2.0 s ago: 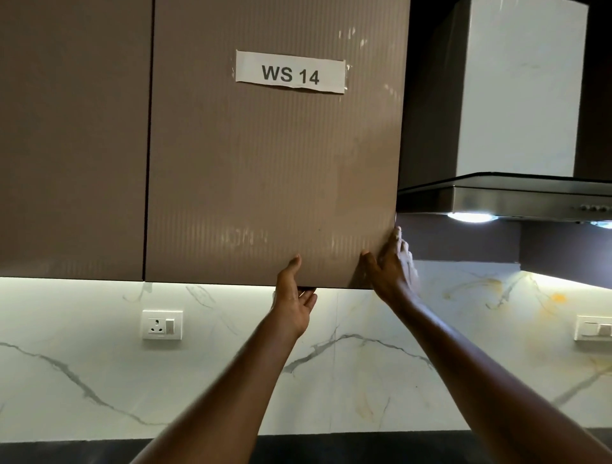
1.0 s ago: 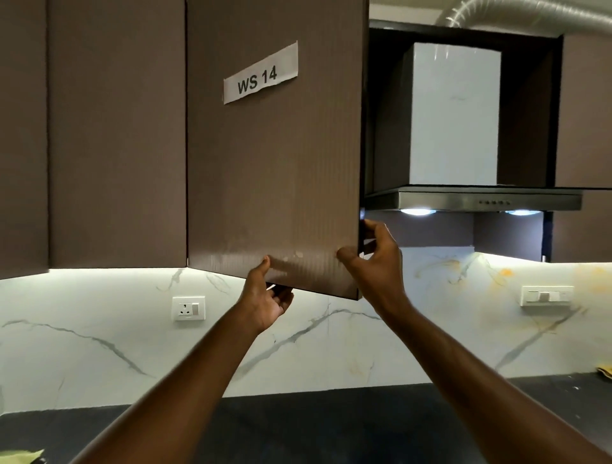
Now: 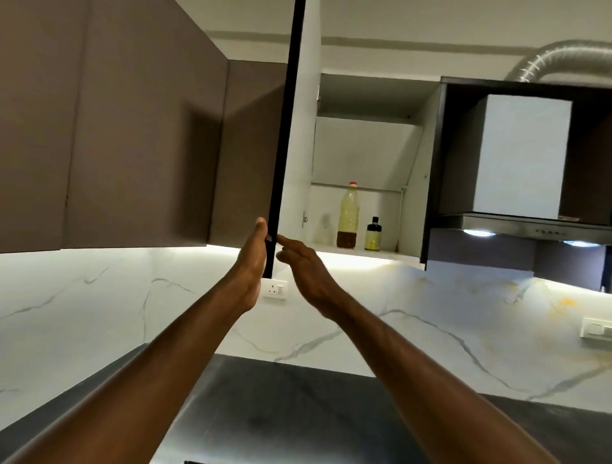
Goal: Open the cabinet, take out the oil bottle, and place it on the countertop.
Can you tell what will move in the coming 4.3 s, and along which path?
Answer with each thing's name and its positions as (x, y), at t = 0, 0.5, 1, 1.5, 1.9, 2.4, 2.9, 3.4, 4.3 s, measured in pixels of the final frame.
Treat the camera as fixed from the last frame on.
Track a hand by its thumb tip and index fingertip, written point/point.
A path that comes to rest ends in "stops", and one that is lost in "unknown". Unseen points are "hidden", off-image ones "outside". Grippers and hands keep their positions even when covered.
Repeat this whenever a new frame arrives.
brown cabinet door labeled WS 14: (296, 120) (278, 130) (290, 195) stops
large plastic oil bottle: (349, 218) (349, 218) (349, 218) (349, 218) (349, 218) (349, 217) (353, 216) (361, 233) (332, 340)
small glass oil bottle: (373, 238) (373, 238) (373, 238) (373, 238) (373, 238) (373, 238) (376, 234) (390, 249) (367, 351)
red bottle cap: (353, 184) (353, 184) (353, 184) (353, 184) (353, 184) (354, 185) (358, 182) (368, 193) (334, 306)
black lid with yellow brush: (375, 222) (375, 222) (375, 222) (375, 222) (375, 222) (375, 223) (378, 218) (394, 229) (371, 336)
left hand: (262, 219)/(269, 235) (236, 235)/(230, 239) (335, 244)/(317, 223) (367, 239)/(346, 222) (360, 237)/(337, 226) (358, 230)/(336, 225) (362, 232)/(345, 226) (370, 257)/(351, 245) (344, 364)/(326, 350)
right hand: (284, 252)/(276, 234) (246, 279)/(246, 259) (365, 252)/(379, 237) (406, 249)/(413, 243) (382, 242)/(394, 233) (365, 238)/(377, 236) (368, 235)/(378, 235) (383, 249)/(393, 245) (360, 356)/(368, 344)

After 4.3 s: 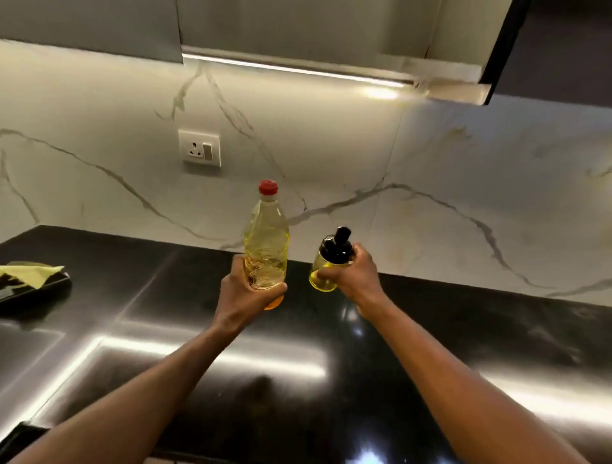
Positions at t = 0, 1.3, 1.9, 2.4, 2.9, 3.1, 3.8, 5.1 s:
brown cabinet door labeled WS 14: (91, 24) (91, 24) (91, 24) (91, 24) (91, 24) hidden hidden outside
large plastic oil bottle: (267, 247) (257, 295) (257, 301) stops
small glass oil bottle: (329, 267) (308, 324) stops
red bottle cap: (269, 187) (258, 250) stops
black lid with yellow brush: (339, 242) (313, 304) stops
left hand: (285, 288)/(257, 263) (275, 323)/(247, 293) (263, 231)/(217, 179) unknown
right hand: (316, 275)/(336, 252) (297, 327)/(316, 299) (307, 218)/(321, 193) unknown

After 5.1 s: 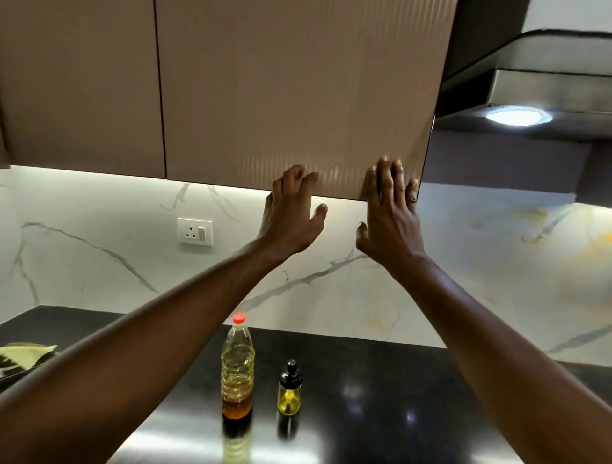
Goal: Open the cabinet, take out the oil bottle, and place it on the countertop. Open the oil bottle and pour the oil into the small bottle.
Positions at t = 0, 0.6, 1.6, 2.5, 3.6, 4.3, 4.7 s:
brown cabinet door labeled WS 14: (301, 81) (295, 95) (275, 209) (275, 209) (275, 209) hidden hidden
red bottle cap: (239, 318) (239, 318) (239, 318) (239, 316) (253, 302) (305, 414) (311, 458)
left hand: (323, 207)/(313, 178) (317, 224)/(311, 186) (243, 329)/(226, 296) (240, 343)/(232, 325) (244, 344)/(223, 315) (281, 438)/(280, 409) outside/(275, 425)
right hand: (366, 226)/(378, 169) (358, 225)/(374, 173) (251, 313)/(261, 285) (233, 316)/(239, 316) (246, 305)/(252, 297) (303, 424)/(300, 412) outside/(309, 448)

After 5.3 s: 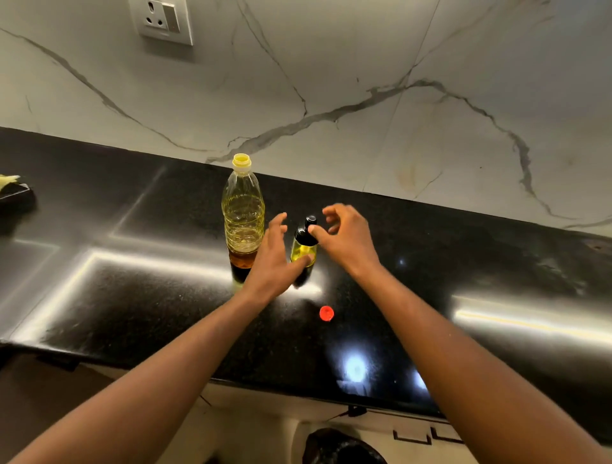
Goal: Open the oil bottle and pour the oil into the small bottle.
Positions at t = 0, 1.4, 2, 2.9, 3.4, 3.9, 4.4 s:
large plastic oil bottle: (244, 216) (244, 216) (244, 216) (244, 216) (255, 223) (254, 263) (245, 258)
small glass oil bottle: (304, 250) (309, 238) stops
black lid with yellow brush: (309, 229) (365, 274) (365, 280) stops
left hand: (311, 257)/(284, 214) (330, 289)/(327, 268) (310, 284)/(306, 260) (228, 237)/(231, 207) (245, 265)/(241, 222) (242, 289)/(246, 260) (239, 268)/(239, 254)
right hand: (310, 227)/(322, 213) (368, 282)/(373, 278) (375, 279)/(386, 274) (219, 221)/(257, 179) (237, 214)/(278, 195) (258, 232)/(272, 240) (258, 221)/(271, 238)

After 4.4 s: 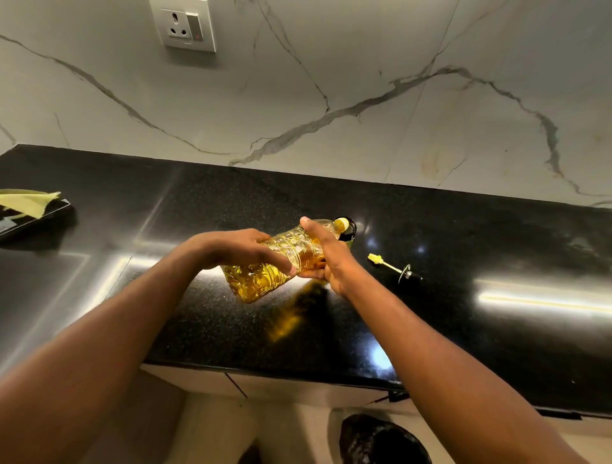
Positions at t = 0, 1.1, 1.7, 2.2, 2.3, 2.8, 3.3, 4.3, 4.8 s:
large plastic oil bottle: (287, 257) (282, 245) stops
left hand: (288, 269)/(283, 254) (295, 251)/(280, 242) (294, 250)/(279, 240) (292, 251)/(278, 239) (291, 251)/(277, 239) (290, 256)/(279, 242) (286, 256)/(277, 241) (289, 256)/(280, 241) (290, 259)/(279, 239)
right hand: (299, 222)/(308, 236) (302, 209)/(308, 227) stops

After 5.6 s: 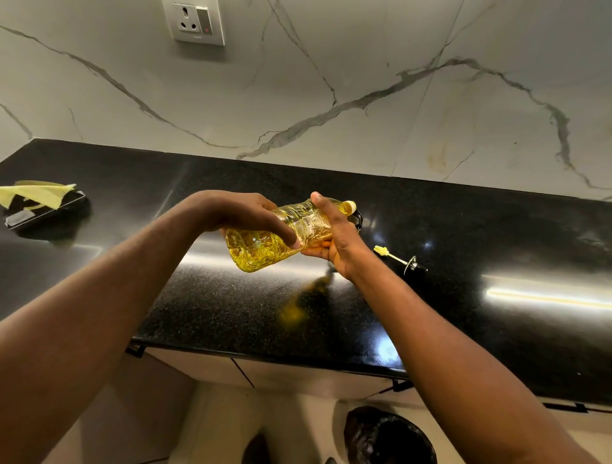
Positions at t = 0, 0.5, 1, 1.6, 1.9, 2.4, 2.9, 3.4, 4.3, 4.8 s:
large plastic oil bottle: (287, 232) (287, 233) (286, 233) (286, 232) (286, 234) (287, 235) (287, 236) (289, 238) (294, 228) (270, 193)
left hand: (295, 243)/(285, 229) (294, 245)/(285, 229) (296, 248)/(285, 229) (293, 246)/(284, 229) (292, 247)/(285, 230) (292, 246)/(285, 232) (292, 247)/(286, 232) (287, 254)/(288, 235) (283, 258)/(285, 221) (274, 239)/(260, 208)
right hand: (312, 200)/(313, 214) (311, 199)/(314, 214) (310, 200)/(312, 214) (309, 200)/(312, 214) (308, 202)/(311, 216) (309, 204)/(312, 218) (309, 204)/(312, 218) (309, 205)/(314, 213) (299, 201)/(313, 201) (248, 194)/(284, 168)

